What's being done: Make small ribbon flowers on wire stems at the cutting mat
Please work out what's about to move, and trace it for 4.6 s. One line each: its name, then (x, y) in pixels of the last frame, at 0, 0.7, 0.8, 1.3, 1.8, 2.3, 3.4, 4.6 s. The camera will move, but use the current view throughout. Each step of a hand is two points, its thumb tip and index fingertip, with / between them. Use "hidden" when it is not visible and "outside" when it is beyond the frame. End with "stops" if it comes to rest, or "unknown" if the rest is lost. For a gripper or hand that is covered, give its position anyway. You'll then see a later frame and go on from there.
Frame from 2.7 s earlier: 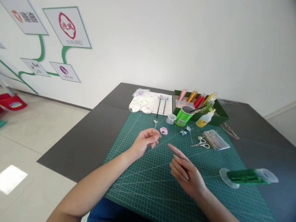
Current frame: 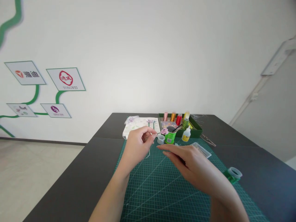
pink ribbon flower on a wire stem: (164, 131) (177, 146) (178, 149) (181, 150) (172, 136) (170, 135) (175, 142) (182, 145)
left hand: (155, 135)/(157, 136) (167, 146)/(171, 151) (168, 148)/(172, 153) (172, 150)/(173, 153) (163, 139)/(164, 141) (161, 138)/(162, 141) (165, 144)/(168, 147) (171, 145)/(172, 148)
right hand: (165, 152)/(154, 147) (184, 149)/(173, 148) (185, 148)/(173, 145) (177, 136)/(168, 134) (170, 147)/(165, 148) (173, 157)/(165, 155) (183, 153)/(171, 149) (175, 140)/(167, 139)

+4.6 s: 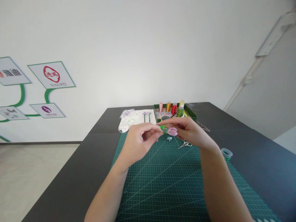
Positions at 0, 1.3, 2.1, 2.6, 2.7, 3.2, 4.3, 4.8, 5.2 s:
pink ribbon flower on a wire stem: (172, 131) (154, 112) (158, 115) (153, 111) (151, 111) (148, 110) (161, 116) (201, 101) (218, 100)
left hand: (162, 133)/(163, 135) (153, 119)/(151, 120) (154, 120)/(153, 122) (151, 118)/(150, 120) (149, 117)/(148, 119) (148, 117)/(147, 119) (157, 122)/(156, 125) (164, 123)/(166, 123) (171, 122)/(170, 120)
right hand: (165, 127)/(158, 127) (171, 119)/(163, 117) (153, 121)/(152, 119) (156, 121)/(151, 119) (155, 121)/(150, 118) (157, 123)/(152, 122) (156, 121)/(157, 124) (195, 105)/(195, 107) (214, 105)/(212, 107)

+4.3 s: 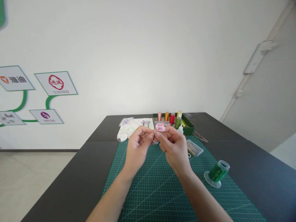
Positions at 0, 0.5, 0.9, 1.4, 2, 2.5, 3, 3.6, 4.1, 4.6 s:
pink ribbon flower on a wire stem: (160, 128) (197, 115) (211, 114) (220, 113) (187, 118) (172, 124) (177, 119) (175, 120) (183, 118) (189, 116)
thin metal hairpin stick: hidden hidden hidden (168, 123) (167, 135) (155, 136) (147, 124) (150, 121) (155, 121) (161, 123)
left hand: (156, 133)/(155, 136) (163, 134)/(165, 134) (170, 131)/(169, 129) (167, 122)/(168, 124) (157, 122)/(154, 123) (156, 126)/(154, 128) (133, 118)/(130, 120) (141, 121)/(136, 122) (142, 123)/(137, 123) (150, 124)/(144, 123)
right hand: (155, 132)/(156, 134) (191, 118)/(191, 120) (208, 118)/(207, 120) (215, 117)/(213, 119) (184, 123)/(183, 125) (168, 129)/(168, 130) (173, 123)/(175, 126) (170, 122)/(172, 126) (176, 119)/(180, 126) (182, 118)/(184, 124)

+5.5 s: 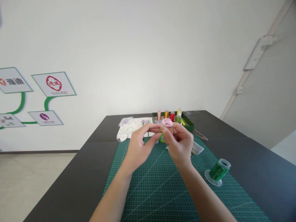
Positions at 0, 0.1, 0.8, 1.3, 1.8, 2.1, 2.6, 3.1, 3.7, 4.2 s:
pink ribbon flower on a wire stem: (167, 123) (166, 123) (166, 125) (167, 126) (166, 126) (167, 127) (167, 127) (182, 117) (193, 115) (258, 114)
thin metal hairpin stick: (154, 129) (154, 129) (155, 132) (157, 132) (152, 133) (152, 134) (153, 134) (162, 125) (161, 131) hidden
left hand: (162, 133)/(162, 128) (164, 133)/(163, 131) (160, 132)/(160, 137) (161, 133)/(165, 134) (161, 134)/(164, 133) (161, 133)/(163, 138) (162, 135)/(164, 136) (133, 119)/(133, 114) (160, 128)/(162, 134) (167, 121)/(169, 122)
right hand: (163, 126)/(163, 127) (162, 128)/(162, 129) (165, 127)/(162, 129) (165, 126)/(163, 127) (160, 131)/(160, 131) (161, 130)/(161, 133) (161, 131)/(161, 132) (174, 118)/(177, 121) (185, 118)/(186, 119) (236, 115)/(241, 116)

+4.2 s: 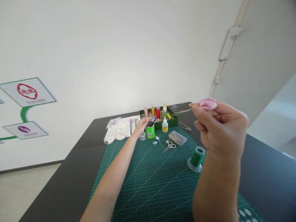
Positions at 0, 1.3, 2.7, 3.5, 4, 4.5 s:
pink ribbon flower on a wire stem: (207, 104) (202, 104) (198, 106) (200, 106) (187, 107) (138, 126)
thin metal hairpin stick: hidden hidden hidden hidden (138, 124) (122, 129)
left hand: (150, 118)/(153, 119) (151, 109)/(151, 110) (150, 116)/(149, 117) (151, 126)/(151, 127) (133, 110)/(133, 111) (124, 128)/(126, 130)
right hand: (191, 106)/(195, 107) (190, 106)/(192, 108) (187, 109)/(190, 111) (190, 108)/(192, 112) (177, 111)/(179, 113) (131, 133)/(135, 133)

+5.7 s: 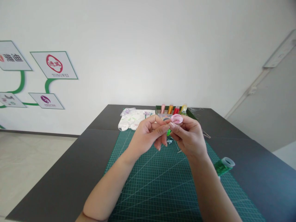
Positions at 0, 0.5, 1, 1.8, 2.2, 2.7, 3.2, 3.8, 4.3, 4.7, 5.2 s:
pink ribbon flower on a wire stem: (176, 119) (174, 119) (174, 118) (172, 119) (173, 117) (171, 116) (164, 111) (166, 116) (183, 139) (187, 144) (170, 124)
thin metal hairpin stick: (160, 124) (160, 123) (157, 125) (154, 127) (154, 127) (153, 125) (145, 123) (143, 127) (152, 138) (155, 140) (141, 131)
left hand: (172, 125)/(164, 130) (172, 126)/(169, 120) (172, 124)/(166, 126) (168, 125)/(163, 127) (168, 124)/(163, 127) (168, 123)/(166, 125) (159, 117)/(159, 120) (156, 120)/(160, 126) (169, 138)/(176, 140) (173, 143)/(178, 146) (159, 125)/(162, 131)
right hand: (169, 122)/(170, 124) (167, 123)/(168, 124) (167, 121)/(168, 122) (169, 122)/(168, 123) (170, 120)/(170, 122) (169, 119)/(168, 120) (168, 119)/(161, 117) (170, 138)/(160, 139) (189, 125)/(181, 124) (180, 120)/(173, 122) (164, 127)/(160, 130)

